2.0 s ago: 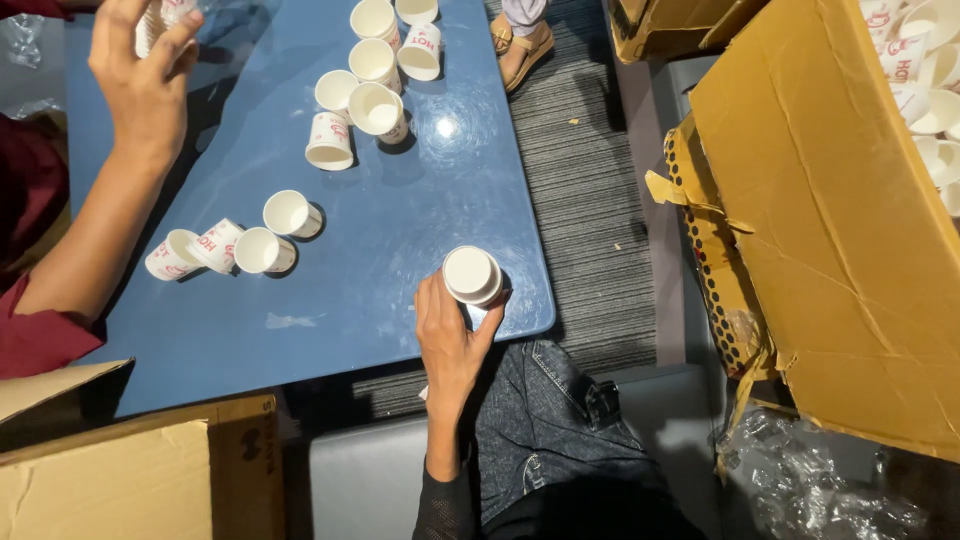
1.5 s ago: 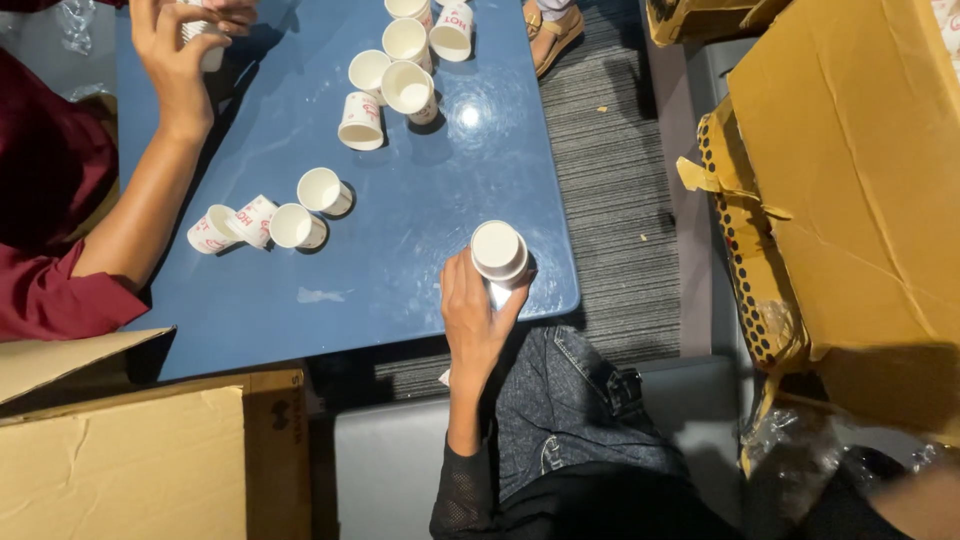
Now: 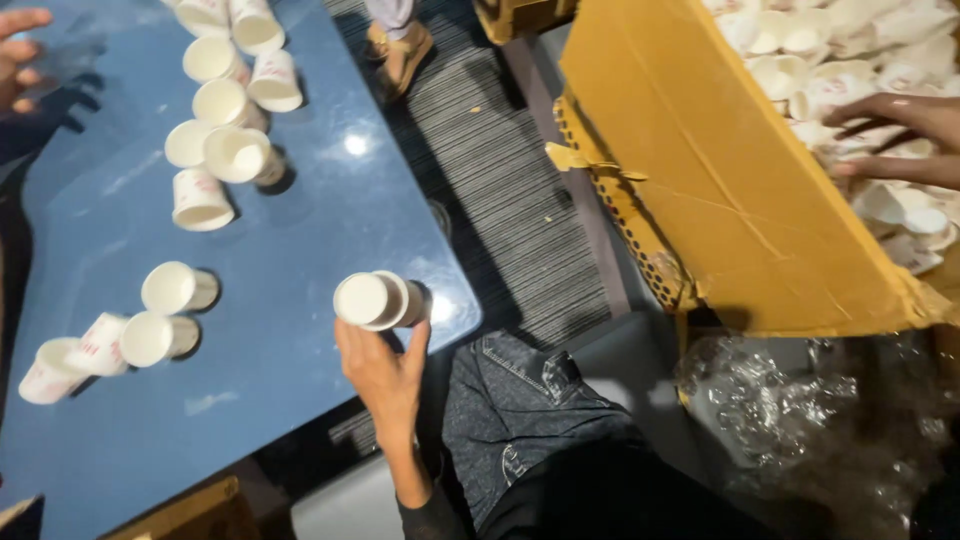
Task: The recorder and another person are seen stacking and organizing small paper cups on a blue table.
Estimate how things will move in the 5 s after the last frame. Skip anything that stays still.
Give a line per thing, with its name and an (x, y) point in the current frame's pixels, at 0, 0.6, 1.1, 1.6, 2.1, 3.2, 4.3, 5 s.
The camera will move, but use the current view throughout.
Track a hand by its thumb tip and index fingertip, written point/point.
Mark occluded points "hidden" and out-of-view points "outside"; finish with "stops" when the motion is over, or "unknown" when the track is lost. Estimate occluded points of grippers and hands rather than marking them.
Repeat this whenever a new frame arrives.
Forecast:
tall stack of white paper cups: (381, 300) (349, 298) (362, 278) (368, 289) (362, 297) (374, 299) (366, 286) (385, 284)
white paper cup with red print: hidden hidden hidden (937, 137) (389, 290) hidden hidden hidden
left hand: (429, 320)/(384, 299) (415, 306)/(370, 285) (426, 286)/(367, 266) (423, 299)/(365, 280) (422, 314)/(385, 297) (428, 312)/(382, 280) (424, 295)/(383, 265) (428, 299)/(377, 275)
right hand: (861, 174)/(860, 108) (795, 217)/(828, 121) (833, 153)/(831, 153) (902, 163)/(922, 135) (398, 331)/(409, 285) unknown

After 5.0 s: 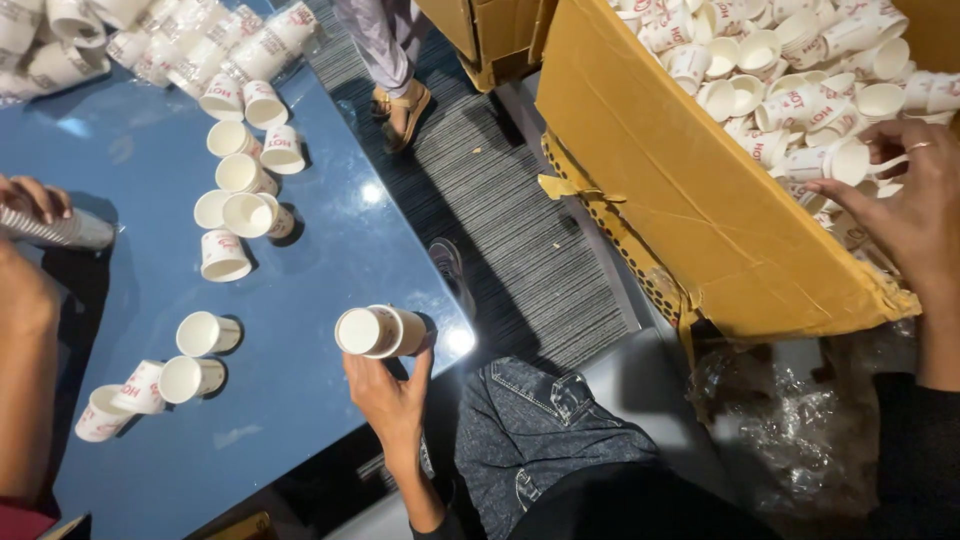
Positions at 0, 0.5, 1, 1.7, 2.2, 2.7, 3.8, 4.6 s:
tall stack of white paper cups: (382, 332) (383, 327) (386, 324) (392, 331) (388, 323) (385, 328) (393, 320) (372, 312)
few nested white paper cups: (830, 162) (863, 127) (736, 213) (364, 330) hidden hidden hidden hidden
white paper cup with red print: hidden hidden hidden hidden hidden hidden (900, 102) (420, 288)
left hand: (426, 342)/(375, 324) (426, 340)/(385, 334) (426, 338)/(384, 328) (422, 344)/(373, 317) (432, 340)/(386, 323) (443, 331)/(398, 303) (444, 326)/(399, 302) (430, 325)/(384, 307)
right hand: (812, 190)/(871, 155) (839, 153)/(870, 134) (618, 115)/(649, 16) (379, 358)/(372, 287) (545, 316)/(545, 269) unknown

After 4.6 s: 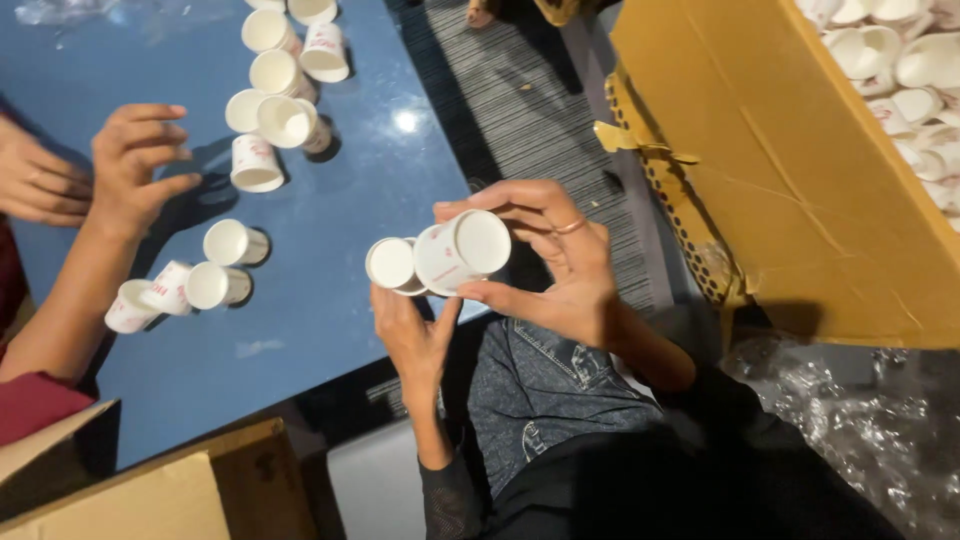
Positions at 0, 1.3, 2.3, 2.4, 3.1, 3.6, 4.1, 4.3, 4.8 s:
clear plastic sleeve: hidden hidden hidden hidden (668, 379) (597, 413) (580, 400) (583, 400) (589, 397)
left hand: (454, 288)/(409, 262) (461, 288)/(400, 254) (442, 304)/(330, 291) (440, 315)/(334, 301) (544, 354)/(556, 314) (553, 366)/(547, 353) (523, 371)/(509, 357) (517, 365)/(506, 363) (431, 340)/(392, 342)

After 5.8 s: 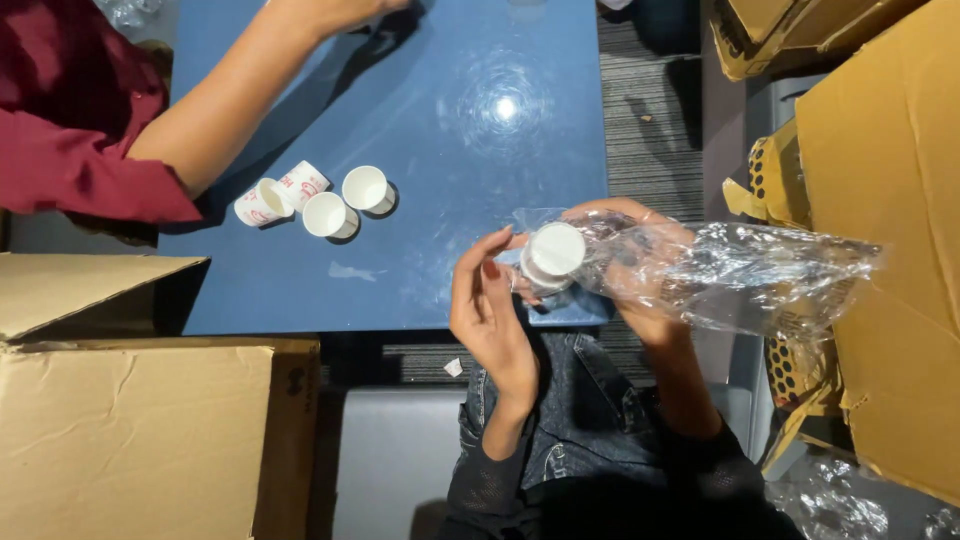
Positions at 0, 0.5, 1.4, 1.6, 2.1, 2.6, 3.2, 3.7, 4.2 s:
tall stack of white paper cups: (552, 256) (552, 256) (552, 256) (566, 239) (565, 209) (575, 260) (590, 250) (572, 274) (571, 259)
clear plastic sleeve: (690, 270) (699, 225) (579, 229) (573, 227) (564, 196) (575, 248) (588, 258) (572, 274) (570, 262)
left hand: (513, 265)/(506, 241) (528, 281)/(507, 256) (547, 284)/(506, 219) (573, 276)/(534, 203) (566, 261)/(546, 212) (568, 341)/(558, 284) (578, 379)/(588, 341) (610, 348)/(616, 274) (569, 323)/(600, 276)
right hand: (606, 260)/(574, 214) (664, 236)/(596, 213) (632, 259)/(631, 209) (583, 279)/(608, 216) (570, 277)/(605, 215) (590, 320)/(600, 277) (594, 301)/(611, 278) (609, 314)/(618, 288) (603, 344)/(607, 339)

